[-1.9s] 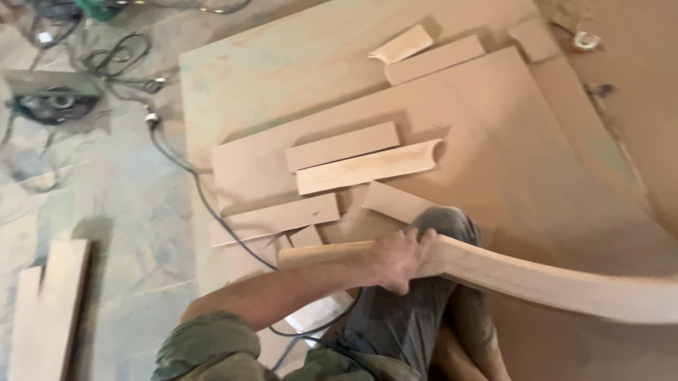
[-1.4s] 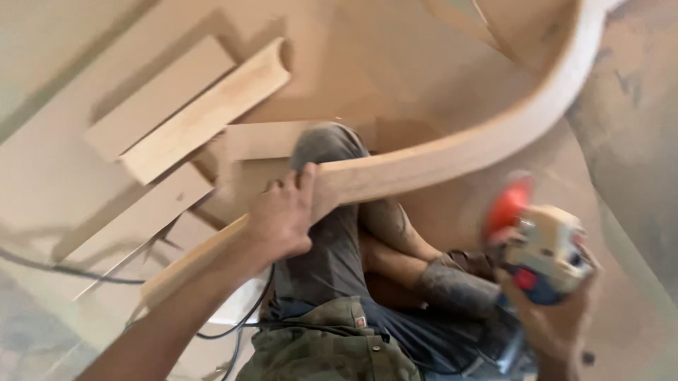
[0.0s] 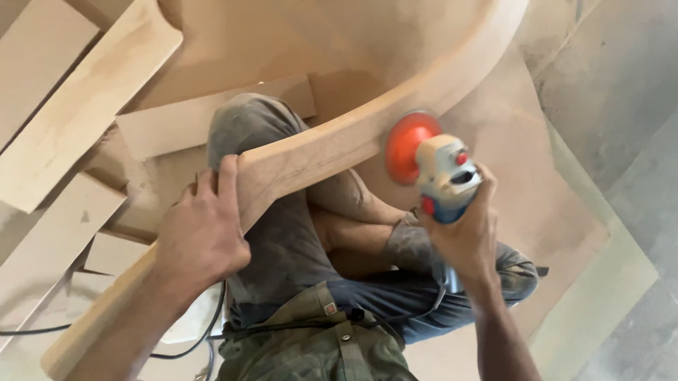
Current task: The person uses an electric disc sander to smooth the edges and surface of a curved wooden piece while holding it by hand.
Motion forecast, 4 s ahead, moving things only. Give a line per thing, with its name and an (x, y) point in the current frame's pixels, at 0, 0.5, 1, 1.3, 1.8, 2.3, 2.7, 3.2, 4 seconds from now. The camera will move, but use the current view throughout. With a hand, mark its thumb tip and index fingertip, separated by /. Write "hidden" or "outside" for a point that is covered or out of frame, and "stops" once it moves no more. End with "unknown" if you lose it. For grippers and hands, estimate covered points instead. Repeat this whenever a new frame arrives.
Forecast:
electric sander with orange disc: (443, 182) (420, 191) (462, 167) (500, 143) (366, 216) (391, 203) (493, 154) (379, 213) (464, 171)
left hand: (234, 230)/(228, 155) (230, 239)/(225, 158) (237, 244)/(225, 163) (230, 242)/(225, 161) (228, 232)/(224, 159) (231, 233)/(225, 161) (230, 234)/(225, 162) (231, 236)/(226, 159) (235, 228)/(231, 159)
right hand: (420, 206)/(471, 161) (407, 220)/(454, 175) (444, 191)/(488, 155) (477, 161)/(524, 131) (364, 248)/(400, 189) (381, 228)/(421, 178) (468, 171)/(516, 141) (370, 242)/(410, 188) (444, 194)/(490, 156)

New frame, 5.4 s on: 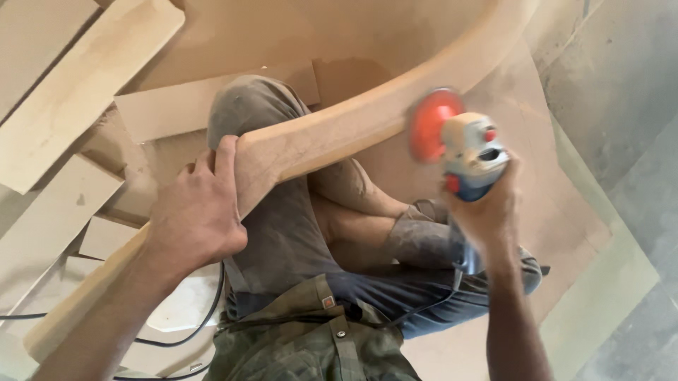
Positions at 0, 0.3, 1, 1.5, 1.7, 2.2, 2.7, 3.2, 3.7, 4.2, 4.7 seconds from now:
electric sander with orange disc: (469, 164) (457, 168) (350, 196) (478, 156) (488, 152) (352, 198) (410, 175) (463, 161) (359, 203) (499, 139) (378, 193)
right hand: (443, 184)/(493, 152) (429, 191)/(478, 160) (342, 226)/(385, 170) (449, 173)/(501, 144) (458, 171)/(509, 148) (346, 228)/(388, 174) (395, 203)/(444, 158) (441, 184)/(488, 151) (361, 235)/(398, 181) (473, 154)/(515, 130) (367, 223)/(411, 174)

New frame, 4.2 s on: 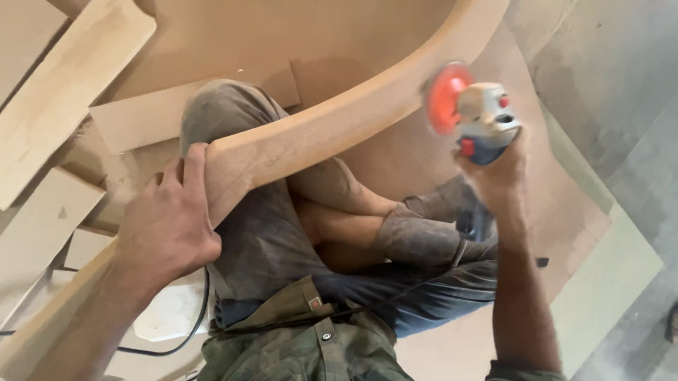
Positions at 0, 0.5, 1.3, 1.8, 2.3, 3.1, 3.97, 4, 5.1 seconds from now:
long curved wooden piece: (339, 123) (332, 111) (320, 115) (323, 117) (329, 116) (335, 120) (259, 152) (260, 152) (251, 165)
electric sander with orange disc: (482, 135) (355, 197) (332, 208) (314, 206) (405, 191) (430, 164) (494, 211) (490, 211) (393, 210)
left hand: (203, 222)/(197, 145) (195, 224)/(187, 142) (193, 233)/(177, 142) (194, 233)/(177, 142) (192, 225)/(185, 142) (196, 225)/(188, 140) (134, 235)/(137, 169) (154, 225)/(168, 163) (193, 214)/(174, 160)
right hand: (456, 151)/(499, 125) (346, 227)/(389, 175) (314, 237)/(361, 184) (302, 234)/(343, 181) (380, 211)/(433, 171) (408, 186)/(453, 153) (470, 223)/(502, 200) (465, 224)/(498, 199) (370, 247)/(426, 183)

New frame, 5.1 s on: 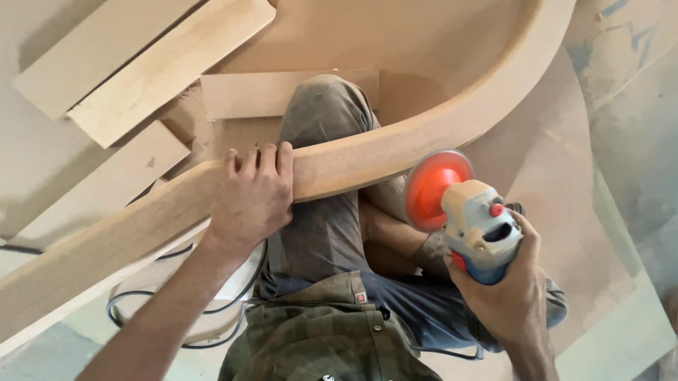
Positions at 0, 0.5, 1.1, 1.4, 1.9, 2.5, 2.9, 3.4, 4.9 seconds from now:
electric sander with orange disc: (477, 231) (393, 226) (545, 170) (539, 177) (511, 187) (554, 170) (482, 205) (562, 164) (481, 204)
left hand: (280, 198)/(282, 146) (279, 196)/(274, 147) (282, 196)/(282, 155) (286, 203)/(283, 158) (285, 200)/(290, 159) (284, 202)/(284, 155) (285, 199)/(285, 156) (286, 192)/(289, 151) (279, 196)/(276, 146)
right hand: (448, 260)/(514, 212) (396, 266)/(436, 201) (520, 187)/(570, 159) (512, 196)/(559, 170) (495, 216)/(543, 170) (530, 192)/(580, 160) (474, 236)/(521, 186) (539, 181)/(590, 153) (462, 230)/(508, 190)

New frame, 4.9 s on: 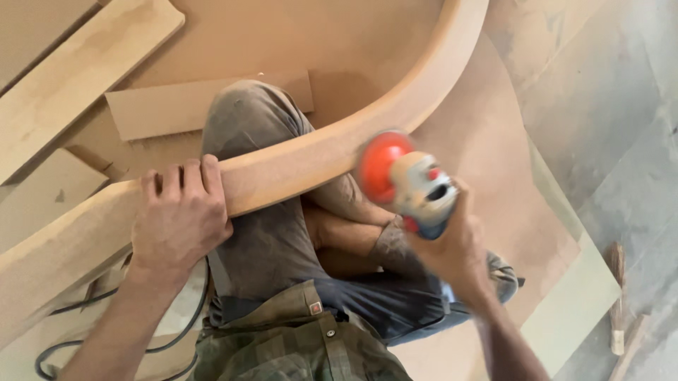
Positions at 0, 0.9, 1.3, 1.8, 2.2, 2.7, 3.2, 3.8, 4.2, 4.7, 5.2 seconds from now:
long curved wooden piece: (284, 170) (286, 174) (287, 165) (288, 155) (280, 159) (284, 164) (287, 155) (279, 164) (296, 162) (279, 157) (345, 135)
electric sander with orange disc: (421, 197) (484, 154) (478, 202) (399, 215) (392, 198) (478, 177) (360, 220) (468, 169) (469, 210) (463, 223) (451, 225)
left hand: (217, 213)/(203, 163) (218, 214)/(207, 169) (218, 210)/(207, 150) (217, 202)/(204, 139) (214, 194)/(209, 144) (218, 201)/(208, 149) (220, 196)/(209, 138) (214, 189)/(209, 146) (228, 200)/(222, 139) (133, 239)/(132, 159) (176, 222)/(174, 153)
right hand: (405, 225)/(444, 181) (462, 172)/(500, 143) (453, 218)/(491, 188) (382, 244)/(430, 195) (383, 227)/(430, 181) (456, 189)/(492, 162) (361, 256)/(396, 198) (447, 180)/(485, 157) (446, 221)/(475, 194) (440, 236)/(468, 208) (424, 245)/(475, 204)

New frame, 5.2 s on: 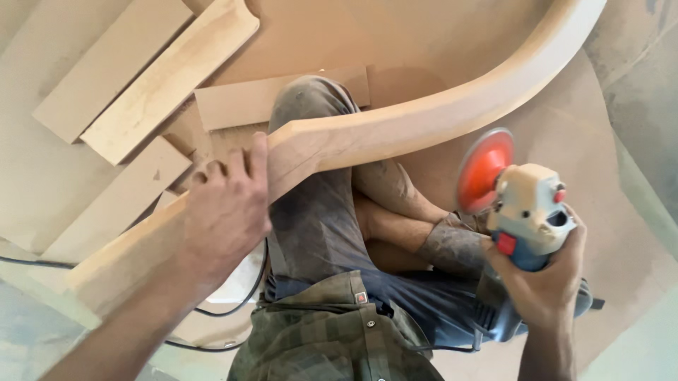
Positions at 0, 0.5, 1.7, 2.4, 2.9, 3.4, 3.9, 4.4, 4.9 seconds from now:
long curved wooden piece: (408, 125) (412, 120) (403, 118) (408, 127) (403, 126) (380, 135) (324, 143) (308, 147) (313, 148)
electric sander with orange disc: (521, 224) (415, 208) (391, 208) (475, 216) (385, 212) (527, 207) (523, 233) (392, 227) (398, 209)
left hand: (250, 200)/(252, 139) (255, 203)/(257, 132) (250, 196)/(256, 131) (259, 204)/(261, 135) (255, 195)/(258, 134) (237, 223)/(234, 147) (199, 197)/(207, 145) (215, 186)/(223, 130) (219, 178)/(233, 132)
right hand: (488, 243)/(553, 202) (389, 234)/(452, 187) (366, 233)/(429, 192) (445, 232)/(510, 198) (377, 245)/(427, 197) (497, 215)/(548, 194) (488, 245)/(549, 219) (380, 260)/(429, 203) (395, 247)/(446, 194)

